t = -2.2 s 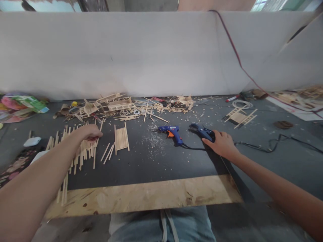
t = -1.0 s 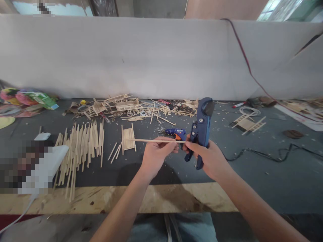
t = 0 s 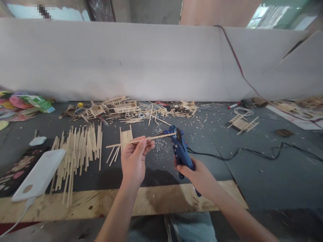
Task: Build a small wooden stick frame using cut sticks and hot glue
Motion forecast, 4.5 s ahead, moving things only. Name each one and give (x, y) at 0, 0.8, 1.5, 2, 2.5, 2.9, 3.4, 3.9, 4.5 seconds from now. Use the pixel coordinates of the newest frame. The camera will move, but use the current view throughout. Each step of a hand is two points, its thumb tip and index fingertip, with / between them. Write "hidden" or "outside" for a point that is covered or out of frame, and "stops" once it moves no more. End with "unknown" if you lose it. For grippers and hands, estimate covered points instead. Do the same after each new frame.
blue cutting pliers: (182, 153) (180, 153) (189, 142) (210, 136) (209, 137) (214, 144) stops
long wooden stick: (141, 141) (141, 147) (127, 142) (104, 155) (127, 158) (155, 162) (172, 168) (178, 157) (175, 151)
short wooden stick: (110, 155) (110, 155) (111, 153) (111, 152) (132, 156) (158, 161) (171, 171) stops
left hand: (144, 140)/(145, 138) (148, 146)/(148, 144) (126, 138)/(128, 140) (111, 153)/(110, 154) unknown
right hand: (179, 165)/(176, 164) (176, 162)/(175, 164) (190, 151)/(192, 156) (208, 142)/(218, 138) (208, 138)/(213, 130) (177, 151)/(171, 151) (174, 149)/(174, 158) (181, 140)/(180, 147) (173, 151)/(169, 154)

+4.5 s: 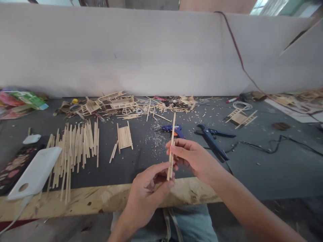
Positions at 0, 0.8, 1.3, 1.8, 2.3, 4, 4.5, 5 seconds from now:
long wooden stick: (173, 146) (172, 146) (172, 153) (184, 143) (182, 140) (179, 140) (179, 142) (185, 136)
short wooden stick: (170, 167) (167, 162) (169, 170) (174, 169) (175, 169) (170, 157) (170, 156) (178, 147)
left hand: (171, 183)/(173, 165) (161, 179)/(167, 173) (163, 183)/(167, 175) (165, 184)/(168, 177) (172, 178)/(180, 185) unknown
right hand: (171, 146)/(167, 149) (170, 148)/(168, 147) (171, 153)/(168, 151) (180, 152)/(175, 147) (175, 165)/(172, 165) (173, 149)/(169, 151) (172, 151)/(169, 153) (178, 143)/(176, 145)

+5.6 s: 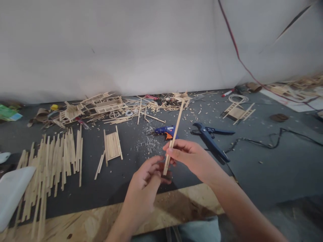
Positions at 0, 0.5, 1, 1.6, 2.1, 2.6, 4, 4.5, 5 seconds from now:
blue cutting pliers: (210, 139) (210, 139) (210, 139) (210, 139) (210, 139) (210, 139) (207, 135) (205, 121) (189, 149)
long wooden stick: (174, 138) (168, 149) (167, 156) (167, 157) (168, 156) (170, 156) (152, 145) (153, 146) (157, 149)
short wooden stick: (167, 158) (165, 175) (166, 182) (167, 182) (168, 183) (169, 185) (152, 162) (152, 166) (156, 170)
left hand: (163, 167)/(166, 158) (171, 178)/(176, 183) (174, 186)/(182, 187) (174, 186)/(183, 190) (176, 187)/(185, 192) (174, 184)/(186, 190) (155, 161)/(159, 167) (156, 165)/(160, 171) (161, 169)/(165, 175)
right hand: (167, 150)/(163, 151) (163, 166)/(159, 167) (164, 171)/(158, 169) (164, 173)/(158, 169) (166, 173)/(160, 171) (167, 175)/(161, 174) (209, 145)/(211, 127) (212, 129)/(208, 128) (202, 164)/(193, 157)

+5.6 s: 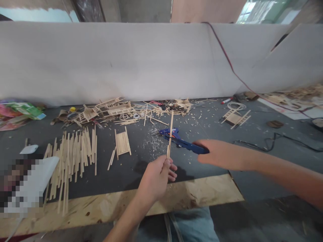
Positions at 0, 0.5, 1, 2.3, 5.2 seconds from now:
blue cutting pliers: (189, 145) (184, 149) (183, 149) (174, 147) (211, 127)
short wooden stick: (168, 156) (166, 157) (165, 157) (162, 155) (106, 160)
left hand: (171, 158)/(175, 166) (168, 159)/(172, 167) (166, 161)/(170, 168) (162, 158)/(166, 164) unknown
right hand: (199, 157)/(196, 157) (196, 159)/(195, 161) (195, 158)/(198, 158) (182, 154)/(187, 157) (211, 132)/(221, 130)

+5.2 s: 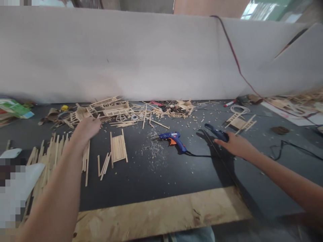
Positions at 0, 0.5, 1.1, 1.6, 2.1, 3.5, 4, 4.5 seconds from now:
blue cutting pliers: (216, 134) (219, 140) (270, 187) stops
long wooden stick: hidden (94, 161) (120, 178) (154, 197) (151, 195) (170, 172) (176, 173) (174, 176)
short wooden stick: (99, 165) (100, 164) (121, 174) (155, 185) (168, 178) (160, 172) (169, 171) (168, 168)
right hand: (215, 138)/(224, 135) (213, 141)/(223, 136) (197, 151)/(192, 148) (161, 186)/(154, 185) (171, 176)/(167, 177) (162, 185)/(157, 182) (173, 174)/(168, 177) (170, 183)/(165, 185)

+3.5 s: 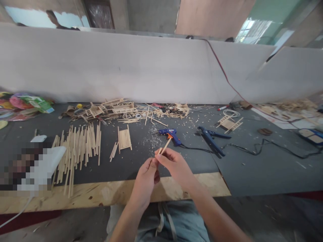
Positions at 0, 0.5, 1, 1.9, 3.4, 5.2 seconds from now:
long wooden stick: (165, 149) (169, 149) (167, 148) (165, 147) (160, 156) (158, 151)
short wooden stick: (158, 155) (165, 153) (164, 150) (162, 151) (158, 160) (156, 158)
left hand: (157, 158)/(159, 167) (159, 166)/(162, 160) (158, 166)/(163, 159) (158, 166)/(161, 160) (162, 163)/(168, 162) (160, 155)/(162, 156)
right hand: (159, 155)/(155, 155) (166, 147)/(163, 151) (164, 150)/(161, 153) (161, 150)/(159, 154) (161, 152)/(160, 156) (188, 134)/(187, 131)

